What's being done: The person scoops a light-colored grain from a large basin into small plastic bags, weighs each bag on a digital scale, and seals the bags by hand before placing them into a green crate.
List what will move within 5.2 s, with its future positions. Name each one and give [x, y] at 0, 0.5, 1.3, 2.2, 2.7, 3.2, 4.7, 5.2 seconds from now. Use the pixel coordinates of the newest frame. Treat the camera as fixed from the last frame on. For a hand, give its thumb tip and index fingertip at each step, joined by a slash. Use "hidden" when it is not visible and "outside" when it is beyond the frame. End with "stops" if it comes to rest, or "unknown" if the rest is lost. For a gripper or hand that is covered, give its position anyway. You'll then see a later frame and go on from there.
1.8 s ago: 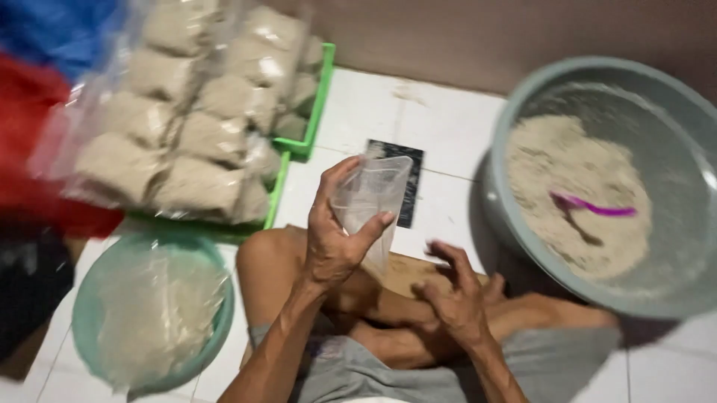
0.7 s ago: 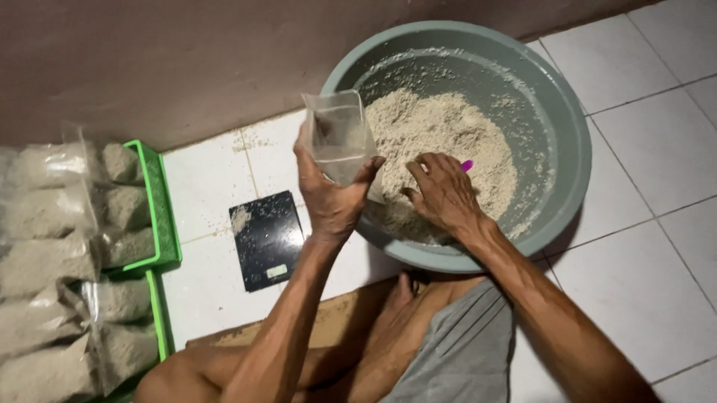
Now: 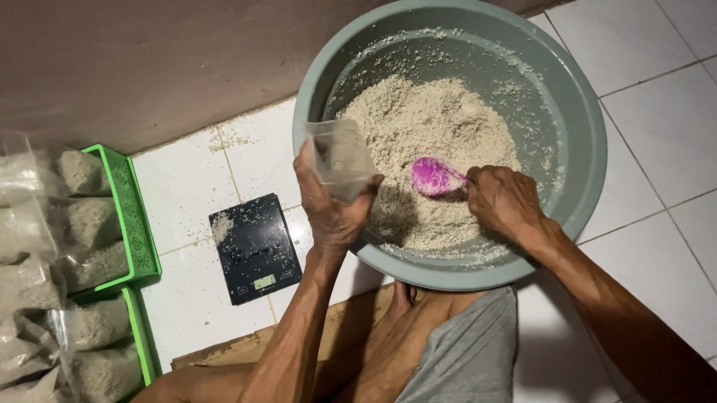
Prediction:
clear plastic bag: [342, 159] [358, 162] [395, 160] [384, 164] [372, 155] [374, 151] [377, 163] [375, 155]
purple plastic spoon: [450, 177] [402, 192] [493, 125] [423, 138] [456, 125] [418, 151] [394, 146] [454, 152]
left hand: [386, 175]/[313, 138] [397, 187]/[326, 134] [399, 193]/[362, 133] [395, 187]/[357, 139] [393, 180]/[344, 133] [396, 180]/[342, 132] [392, 183]/[346, 140] [390, 182]/[346, 139]
right hand: [474, 192]/[476, 195] [413, 197]/[414, 205] [523, 132]/[527, 136] [454, 146]/[467, 141] [476, 141]/[480, 135] [429, 158]/[432, 163] [419, 158]/[427, 145] [488, 166]/[491, 160]

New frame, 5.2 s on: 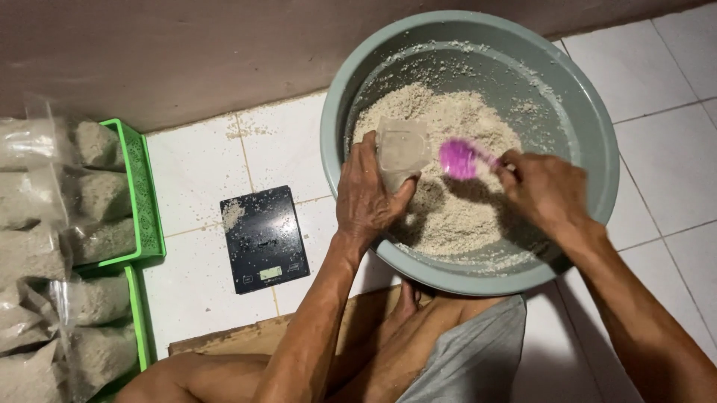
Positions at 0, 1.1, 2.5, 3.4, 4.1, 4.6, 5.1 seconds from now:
clear plastic bag: [402, 152] [406, 154] [406, 159] [407, 157] [409, 158] [412, 162] [409, 168]
purple plastic spoon: [473, 159] [465, 169] [466, 121] [439, 222] [514, 144] [435, 139] [430, 153]
right hand: [505, 175]/[507, 170] [482, 175]/[478, 177] [505, 140]/[511, 141] [451, 218]/[451, 224] [543, 156]/[543, 154] [460, 150]/[475, 156] [469, 164]/[471, 160]

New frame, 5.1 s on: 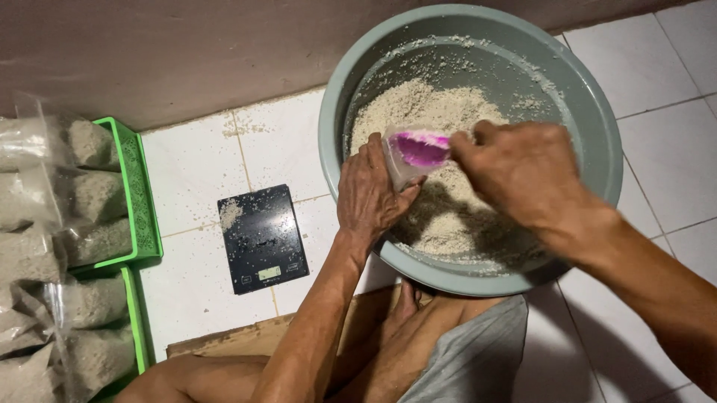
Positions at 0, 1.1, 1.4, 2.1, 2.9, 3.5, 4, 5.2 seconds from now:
clear plastic bag: [411, 162] [414, 155] [416, 156] [414, 160] [416, 155] [417, 157] [440, 145] [474, 173]
purple plastic spoon: [432, 147] [452, 186] [513, 148] [439, 144] [483, 165] [467, 185] stops
left hand: [417, 188]/[378, 135] [419, 183]/[382, 135] [419, 187]/[380, 135] [419, 188]/[381, 137] [418, 180]/[382, 138] [416, 184]/[382, 137] [439, 189]/[379, 121] [421, 158]/[407, 123]
right hand: [473, 158]/[474, 154] [463, 189]/[462, 191] [535, 156]/[539, 156] [472, 145]/[489, 153] [501, 175]/[502, 173] [460, 169]/[461, 139] [455, 137]/[463, 145] [512, 166]/[512, 174]

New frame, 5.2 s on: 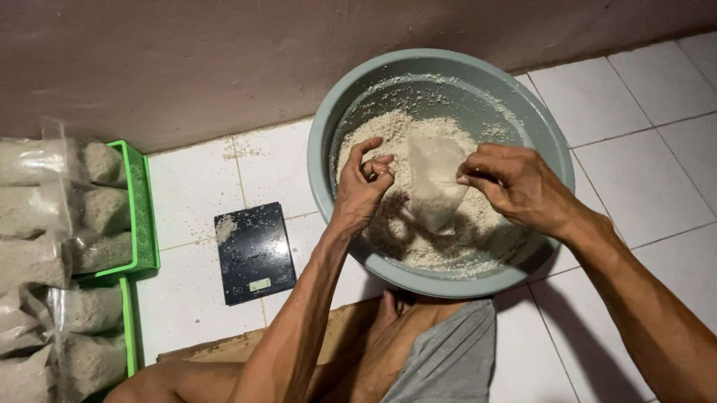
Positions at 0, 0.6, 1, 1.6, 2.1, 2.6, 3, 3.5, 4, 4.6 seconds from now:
clear plastic bag: [436, 185] [436, 194] [442, 196] [443, 194] [445, 196] [447, 187] [430, 180] [360, 170] [224, 235] [231, 237]
left hand: [393, 173]/[381, 144] [399, 189]/[381, 148] [409, 188]/[388, 148] [472, 228]/[434, 185] [469, 226]/[438, 199] [458, 222]/[428, 180] [456, 232]/[401, 171] [397, 222]/[331, 187] [232, 258]/[207, 225] [210, 242]/[218, 239]
right hand: [466, 178]/[467, 185] [476, 190]/[463, 191] [485, 192]/[473, 191] [476, 175]/[475, 175] [483, 206]/[497, 202] [464, 202]/[466, 205] [460, 190]/[460, 192] [388, 179]/[387, 169] [249, 219]/[238, 227] [264, 222]/[253, 224]

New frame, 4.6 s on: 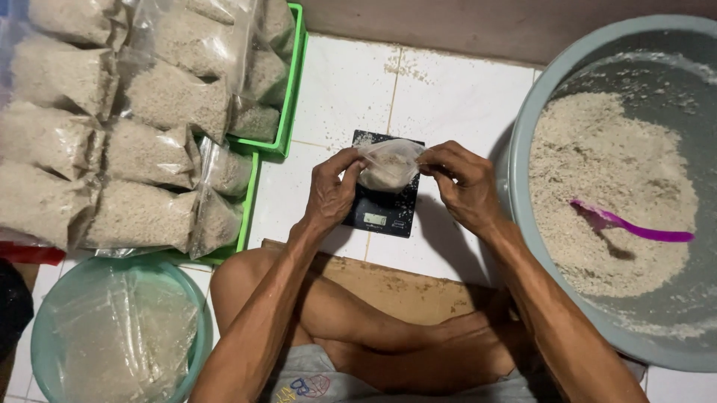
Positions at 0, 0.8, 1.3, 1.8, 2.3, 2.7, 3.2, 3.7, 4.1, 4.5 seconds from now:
purple plastic spoon: [630, 226] [630, 226] [630, 226] [630, 226] [630, 226] [592, 210] [633, 217] [626, 191] [592, 205] [627, 195]
left hand: [364, 160]/[373, 161] [358, 166]/[366, 132] [342, 164]/[344, 139] [317, 188]/[313, 174] [314, 188]/[314, 180] [315, 187]/[315, 181] [317, 187]/[316, 181] [308, 187]/[305, 184] [309, 187]/[308, 181] [316, 188]/[313, 178]
right hand: [428, 165]/[419, 162] [422, 172]/[421, 141] [432, 192]/[442, 151] [465, 237]/[473, 207] [601, 213]/[605, 190] [613, 240]/[618, 219] [646, 238]/[659, 239] [651, 212]/[642, 226] [604, 218]/[605, 224] [640, 208]/[643, 211]

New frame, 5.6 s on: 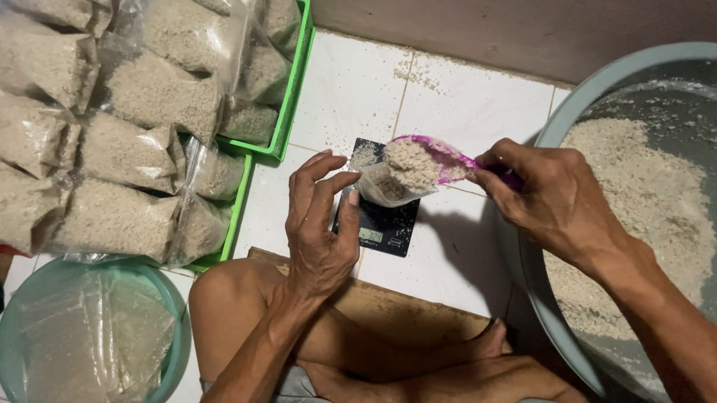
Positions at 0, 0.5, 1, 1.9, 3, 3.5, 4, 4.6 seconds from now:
purple plastic spoon: [450, 165] [450, 165] [457, 165] [490, 163] [496, 158] [453, 168] [436, 169] [445, 163]
left hand: [348, 194]/[354, 176] [348, 197]/[356, 183] [307, 191]/[316, 178] [296, 210]/[302, 204] stops
right hand: [482, 176]/[484, 178] [481, 178]/[486, 178] [484, 178]/[490, 175] [481, 181]/[489, 173] [481, 177]/[486, 175] [472, 190]/[474, 182] [469, 199]/[463, 183] [469, 188]/[474, 180]

